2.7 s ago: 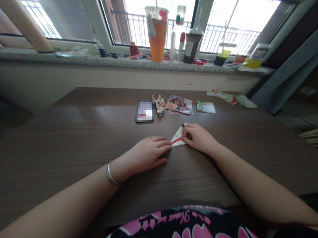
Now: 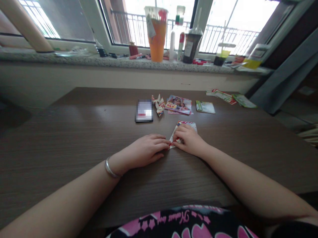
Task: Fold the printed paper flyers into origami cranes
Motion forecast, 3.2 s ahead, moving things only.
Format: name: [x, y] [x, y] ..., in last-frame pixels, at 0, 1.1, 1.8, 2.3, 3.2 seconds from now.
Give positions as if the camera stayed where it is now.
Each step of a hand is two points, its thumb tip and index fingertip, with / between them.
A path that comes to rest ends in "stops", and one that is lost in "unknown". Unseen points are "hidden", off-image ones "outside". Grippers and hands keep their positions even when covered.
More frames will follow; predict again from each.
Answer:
partly folded white and red printed flyer: [179, 131] [171, 130] [171, 130] [171, 131] [171, 132]
right hand: [172, 143]/[174, 141] [173, 141]/[174, 133] [173, 141]/[177, 130] [178, 133]/[182, 127] [185, 127]/[185, 126]

